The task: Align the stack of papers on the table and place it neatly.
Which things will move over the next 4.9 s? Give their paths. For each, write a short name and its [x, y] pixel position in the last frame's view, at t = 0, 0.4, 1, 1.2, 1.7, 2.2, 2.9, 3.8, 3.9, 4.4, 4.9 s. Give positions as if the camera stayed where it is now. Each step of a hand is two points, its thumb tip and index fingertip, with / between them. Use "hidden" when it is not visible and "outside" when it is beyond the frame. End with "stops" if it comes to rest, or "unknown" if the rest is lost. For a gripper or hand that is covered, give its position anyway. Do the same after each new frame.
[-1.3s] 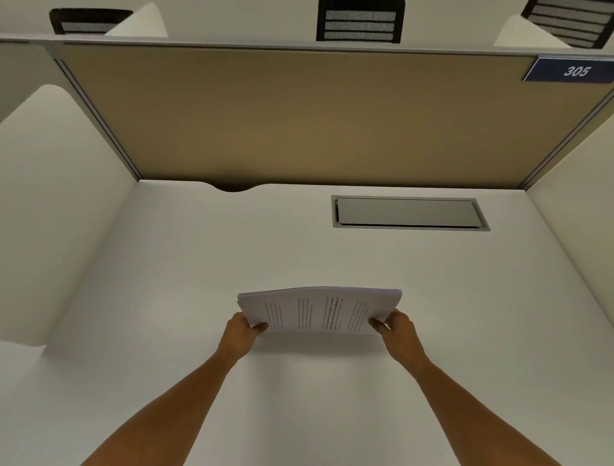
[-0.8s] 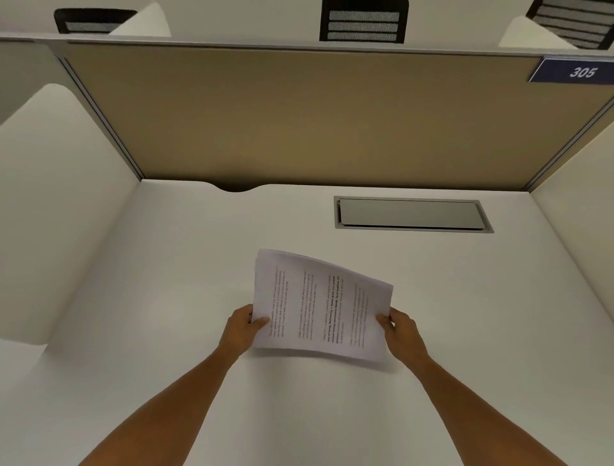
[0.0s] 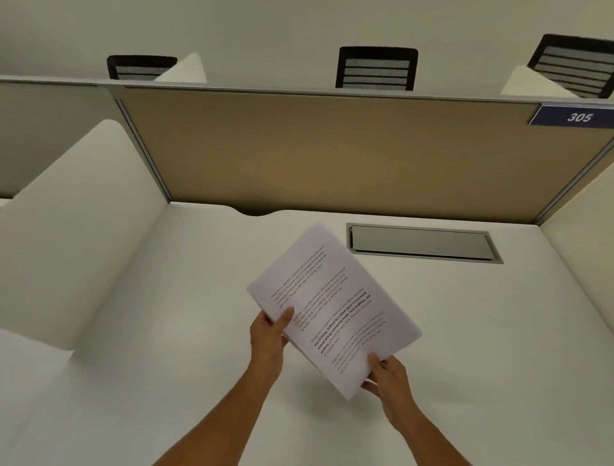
stack of printed white papers: [334, 310] [326, 320] [328, 329] [333, 329] [336, 329] [338, 325] [341, 324] [315, 326] [303, 320] [225, 284] [192, 259]
left hand: [293, 310]/[288, 300] [287, 300]/[284, 289] [295, 315]/[291, 300] [302, 318]/[302, 309] [303, 317]/[307, 310] [302, 313]/[307, 308] [307, 328]/[314, 319] [272, 322]/[277, 319] [258, 315]/[266, 311] [189, 273]/[183, 269] [159, 252]/[158, 248]
right hand: [369, 357]/[363, 348] [394, 345]/[389, 327] [361, 323]/[351, 316] [362, 323]/[357, 311] [367, 321]/[356, 317] [368, 321]/[357, 316] [369, 323]/[358, 317] [354, 313]/[346, 308] [344, 307]/[336, 302] [262, 274]/[260, 274] [225, 253]/[221, 255]

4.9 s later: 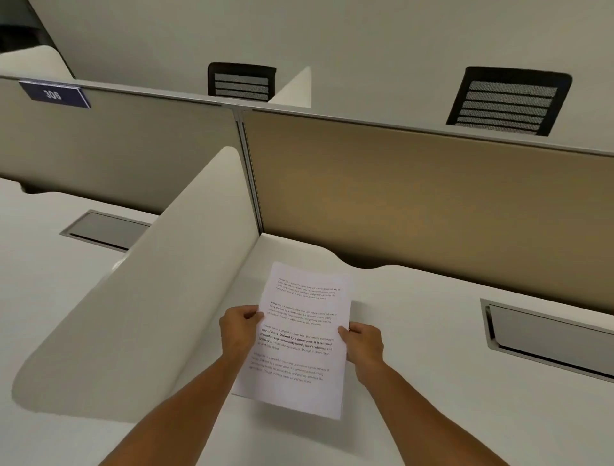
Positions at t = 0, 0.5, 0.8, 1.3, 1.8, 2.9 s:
stack of printed white papers: [300, 334] [289, 307] [283, 302] [281, 299] [283, 295] [285, 295]
left hand: [261, 316]/[258, 308] [255, 291]/[252, 283] [250, 287]/[247, 279] [249, 281]/[246, 274] [250, 282]/[253, 283] [255, 295]/[248, 290]
right hand: [341, 332]/[336, 335] [324, 299]/[333, 290] [317, 297]/[325, 289] [313, 297]/[321, 290] [315, 290]/[323, 287] [315, 309]/[326, 296]

